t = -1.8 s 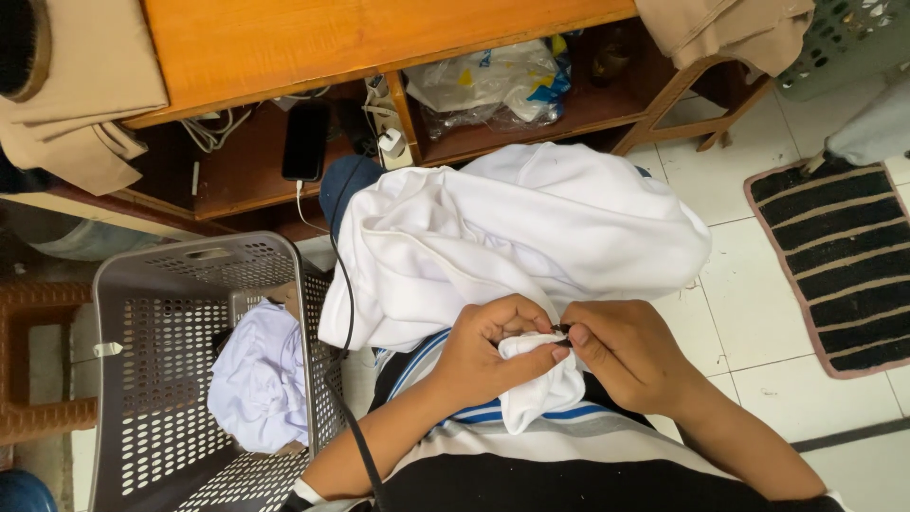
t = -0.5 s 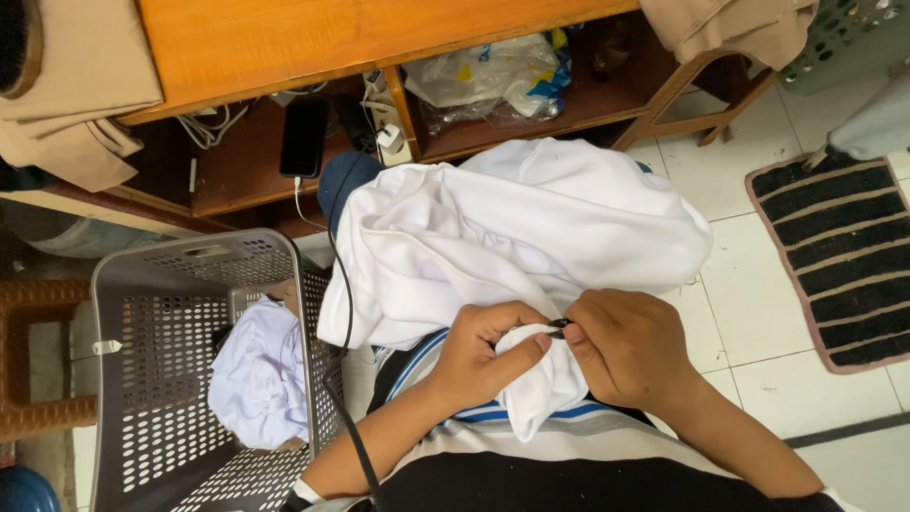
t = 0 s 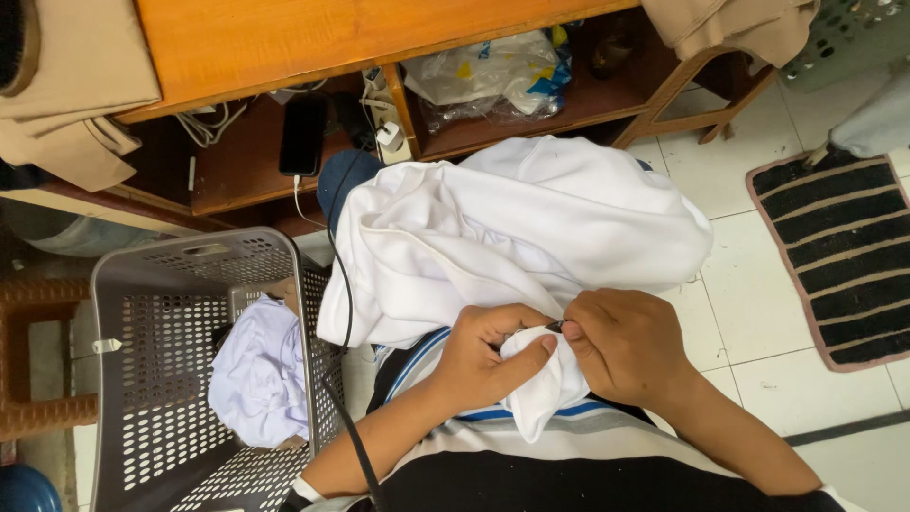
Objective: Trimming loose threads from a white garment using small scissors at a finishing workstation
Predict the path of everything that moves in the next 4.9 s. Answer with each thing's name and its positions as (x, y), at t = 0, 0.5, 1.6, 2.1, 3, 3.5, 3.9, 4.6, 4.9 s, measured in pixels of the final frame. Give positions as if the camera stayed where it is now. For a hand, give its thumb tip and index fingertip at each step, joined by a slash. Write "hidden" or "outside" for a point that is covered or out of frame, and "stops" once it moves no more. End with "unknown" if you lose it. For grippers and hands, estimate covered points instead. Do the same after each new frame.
small black thread snips: (566, 329) (613, 324) (624, 346) (617, 334) (597, 347) (597, 347) (593, 345) (630, 350) (613, 351)
left hand: (547, 338)/(557, 339) (573, 395)/(545, 300) (506, 299)/(517, 310) (543, 344)/(550, 342) (547, 346)/(557, 343) (551, 347)/(558, 345) (553, 349)/(561, 349) (546, 343)/(558, 340) (546, 343)/(557, 336)
right hand: (568, 320)/(577, 334) (565, 324)/(561, 310) (583, 347)/(587, 359) (584, 330)/(576, 348) (578, 344)/(587, 318) (577, 346)/(585, 318) (575, 350)/(582, 327) (582, 352)/(592, 325) (570, 329)/(570, 329)

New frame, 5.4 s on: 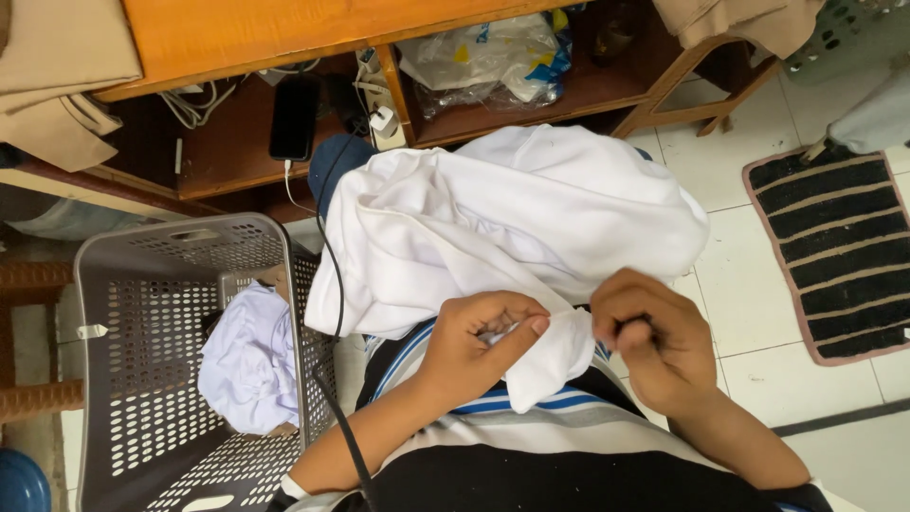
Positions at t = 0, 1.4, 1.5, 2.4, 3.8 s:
small black thread snips: (633, 327) (621, 368) (620, 367) (590, 359) (562, 373)
left hand: (541, 323)/(550, 318) (531, 336)/(540, 338) (522, 324)/(532, 336) (528, 350)/(532, 366) (530, 348)/(525, 364)
right hand: (629, 325)/(600, 342) (587, 341)/(590, 349) (584, 339)/(589, 352) (574, 375)/(577, 349) (556, 387)/(561, 361)

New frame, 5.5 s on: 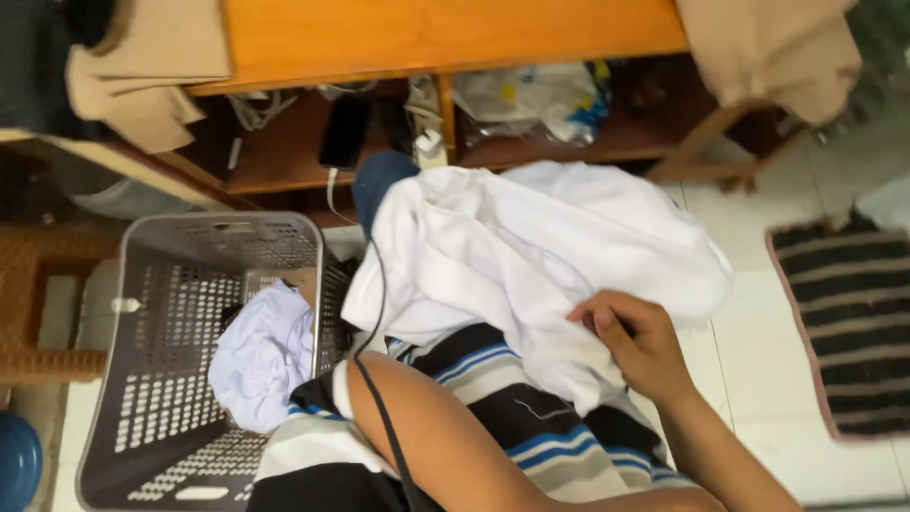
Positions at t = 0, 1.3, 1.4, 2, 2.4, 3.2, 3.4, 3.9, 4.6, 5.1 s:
white garment: (529, 263) (567, 249) (547, 280) (570, 270) (571, 281) (568, 279) (571, 276) (567, 276) (571, 271) (571, 269)
small black thread snips: (609, 324) (646, 367) (632, 376) (686, 332) (659, 363) (661, 366) (663, 365) (659, 353) (632, 393) (644, 369)
left hand: (465, 412)/(469, 410) (604, 503)/(553, 479) (595, 483)/(546, 474) (607, 410)/(557, 352) (572, 356)/(575, 380) (573, 354)/(583, 374) (570, 354)/(581, 378) (582, 368)/(569, 379) (594, 370)/(592, 383) (587, 365)/(572, 387)
right hand: (595, 300)/(570, 312) (613, 376)/(601, 370) (598, 368)/(596, 374) (666, 319)/(643, 321) (643, 346)/(631, 340) (644, 338)/(633, 340) (645, 339)/(633, 343) (635, 332)/(633, 329) (604, 354)/(604, 352) (611, 363)/(610, 373)

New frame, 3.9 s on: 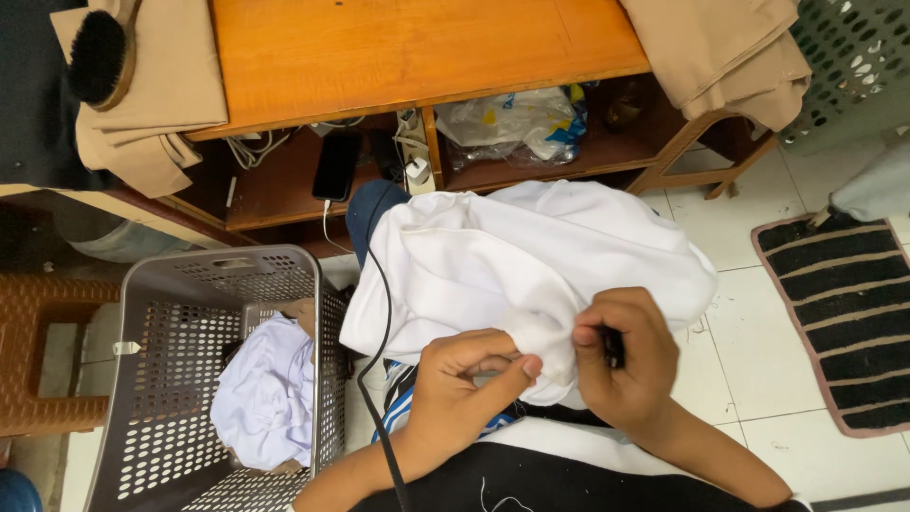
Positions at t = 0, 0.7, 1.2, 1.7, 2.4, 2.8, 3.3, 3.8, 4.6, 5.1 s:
small black thread snips: (611, 346) (587, 383) (598, 361) (625, 353) (564, 352) (561, 353) (570, 355) (593, 375) (646, 317) (609, 319)
left hand: (540, 363)/(531, 375) (549, 363)/(548, 375) (546, 360)/(532, 382) (527, 347)/(516, 360) (535, 361)/(522, 349) (535, 363)/(524, 353) (536, 363)/(524, 359) (529, 362)/(546, 352) (504, 331)/(510, 320) (485, 304)/(500, 296)
right hand: (587, 327)/(587, 325) (559, 349)/(560, 347) (567, 357)/(568, 367) (637, 366)/(600, 326) (555, 363)/(566, 340) (554, 363)/(563, 342) (569, 365)/(572, 343) (567, 340)/(557, 340) (598, 303)/(609, 299) (588, 306)/(577, 275)

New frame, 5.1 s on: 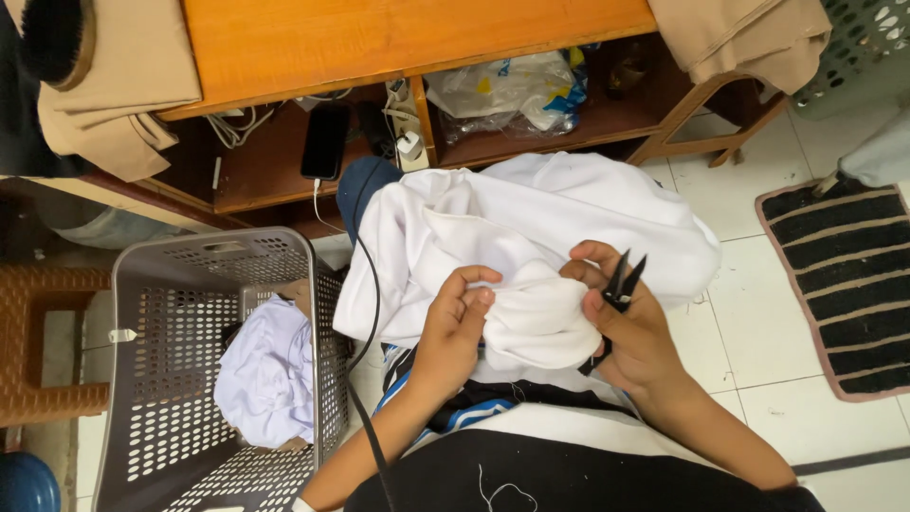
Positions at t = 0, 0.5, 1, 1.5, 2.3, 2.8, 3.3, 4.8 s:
small black thread snips: (613, 306) (600, 317) (603, 321) (603, 322) (592, 329) (641, 338) (593, 355) (623, 344)
left hand: (482, 291)/(497, 282) (542, 345)/(541, 332) (518, 340)/(520, 337) (493, 358)/(488, 370) (529, 339)/(538, 341) (540, 347)/(546, 356) (560, 365)/(563, 372) (531, 341)/(536, 350)
right hand: (590, 293)/(579, 259) (579, 302)/(568, 264) (579, 308)/(571, 268) (579, 308)/(574, 268) (560, 313)/(568, 269) (626, 348)/(606, 315) (598, 369)/(591, 347) (608, 353)/(605, 327)

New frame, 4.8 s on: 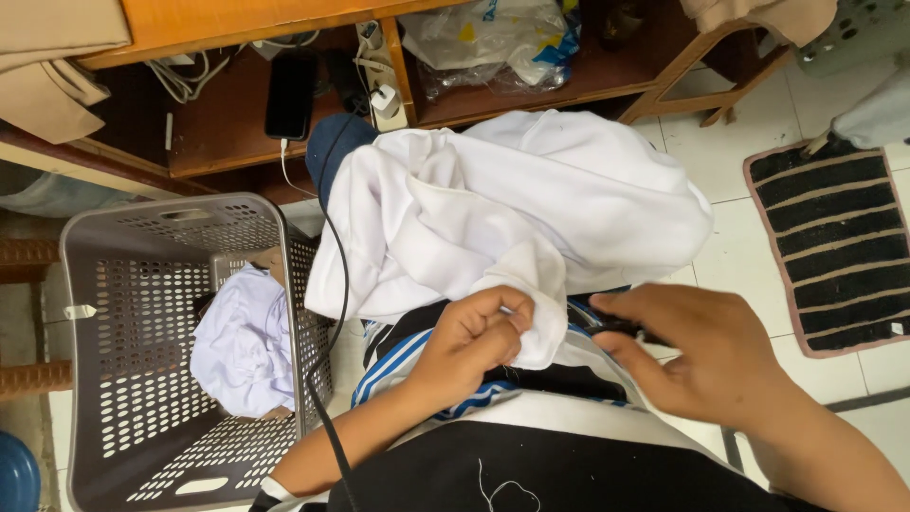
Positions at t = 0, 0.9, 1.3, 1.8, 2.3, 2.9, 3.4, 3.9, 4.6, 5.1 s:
small black thread snips: (620, 327) (608, 309) (633, 294) (622, 307) (622, 290) (644, 321) (560, 354) (749, 311) (584, 310) (598, 322)
left hand: (519, 323)/(525, 333) (538, 331)/(529, 335) (545, 323)/(552, 295) (504, 291)/(514, 301) (473, 277)/(484, 294) (464, 271)/(470, 289) (483, 281)/(491, 296) (470, 277)/(476, 290) (504, 304)/(493, 300) (504, 299)/(474, 295)
right hand: (603, 337)/(601, 308) (564, 307)/(564, 319) (636, 299)/(597, 282) (572, 299)/(565, 279) (571, 287)/(572, 289) (580, 316)/(585, 314) (523, 318)/(512, 323) (876, 354)/(862, 349) (540, 285)/(540, 306) (537, 308)/(545, 306)

